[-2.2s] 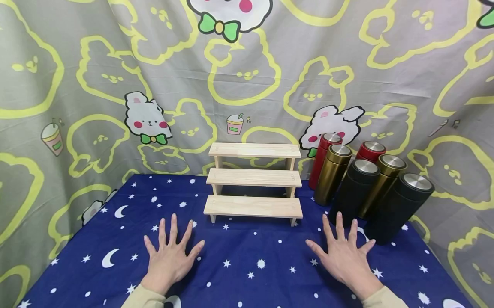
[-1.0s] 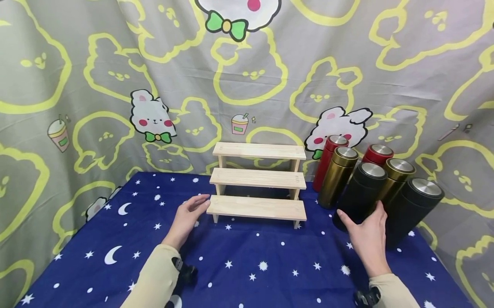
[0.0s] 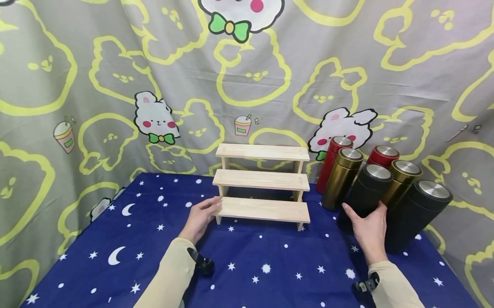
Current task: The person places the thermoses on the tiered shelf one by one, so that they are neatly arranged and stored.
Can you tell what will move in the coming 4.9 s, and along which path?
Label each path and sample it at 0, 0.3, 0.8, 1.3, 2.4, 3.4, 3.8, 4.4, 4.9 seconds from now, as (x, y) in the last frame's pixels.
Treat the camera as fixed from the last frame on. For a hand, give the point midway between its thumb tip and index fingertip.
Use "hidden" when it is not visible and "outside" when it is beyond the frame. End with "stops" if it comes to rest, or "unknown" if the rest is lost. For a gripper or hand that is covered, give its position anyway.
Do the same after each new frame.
black thermos with steel lid: (364, 198) (365, 198) (364, 197) (357, 195) (340, 171) (323, 155) (309, 149) (294, 138) (281, 137)
right hand: (365, 202) (365, 203) (364, 203) (357, 201) (340, 176) (321, 158) (308, 152) (291, 142) (279, 140)

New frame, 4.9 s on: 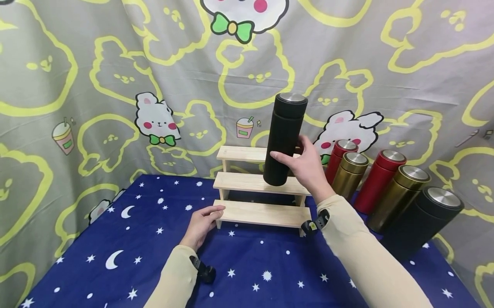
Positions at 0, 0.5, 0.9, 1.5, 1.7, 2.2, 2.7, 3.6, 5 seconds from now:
black thermos with steel lid: (284, 139) (276, 137) (270, 131) (263, 125) (262, 122) (258, 117) (256, 120) stops
right hand: (282, 143) (273, 140) (267, 135) (260, 128) (259, 126) (256, 121) (254, 124) (255, 124) (281, 143)

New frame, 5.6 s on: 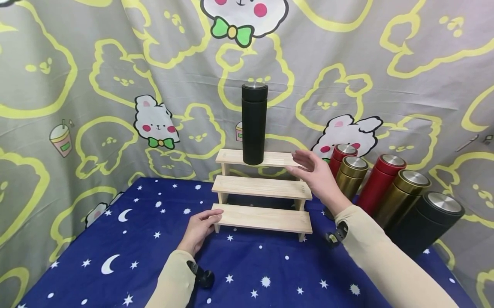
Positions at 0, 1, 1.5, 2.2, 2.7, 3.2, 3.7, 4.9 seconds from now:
right hand: (293, 159) (323, 187) (339, 200) (361, 222) (381, 238) (402, 250) (431, 250) (407, 238)

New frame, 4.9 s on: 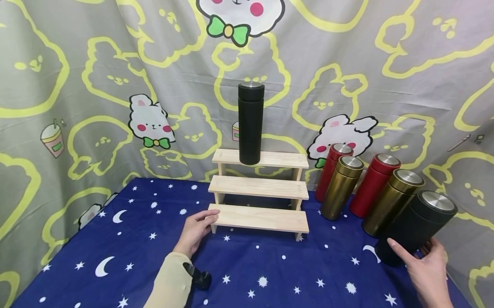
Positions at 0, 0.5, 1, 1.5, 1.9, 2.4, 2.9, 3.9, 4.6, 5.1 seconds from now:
black thermos with steel lid: (416, 227) (416, 227) (416, 227) (412, 222) (406, 215) (388, 205) (371, 198) (345, 186) (332, 173) (323, 162)
right hand: (402, 237) (404, 239) (405, 239) (406, 233) (400, 227) (383, 215) (368, 210) (347, 193) (333, 181) (324, 169)

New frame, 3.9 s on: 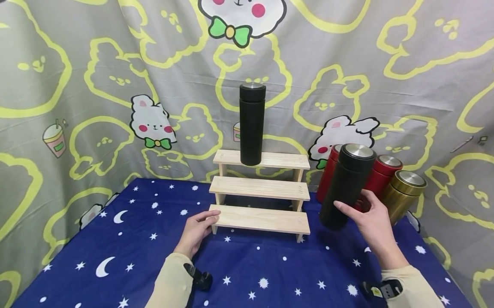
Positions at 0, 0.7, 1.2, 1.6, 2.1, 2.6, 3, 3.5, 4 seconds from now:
black thermos with steel lid: (347, 187) (334, 174) (324, 163) (318, 155) (312, 144) (303, 134) (302, 128) (306, 122) (305, 121)
right hand: (349, 194) (335, 182) (325, 170) (318, 161) (312, 151) (305, 141) (302, 136) (305, 129) (305, 126)

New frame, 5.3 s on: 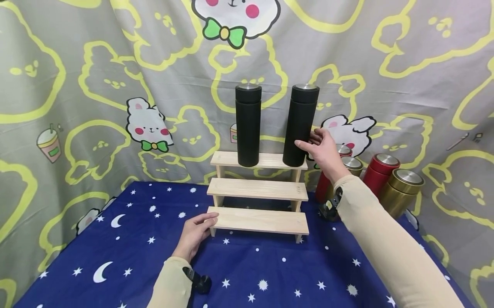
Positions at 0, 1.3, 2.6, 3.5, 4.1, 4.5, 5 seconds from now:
gold thermos with steel lid: (350, 169) (350, 169) (350, 169) (344, 189) (343, 188) (342, 187) hidden
right hand: (309, 134) (331, 182) (354, 194) (345, 192) stops

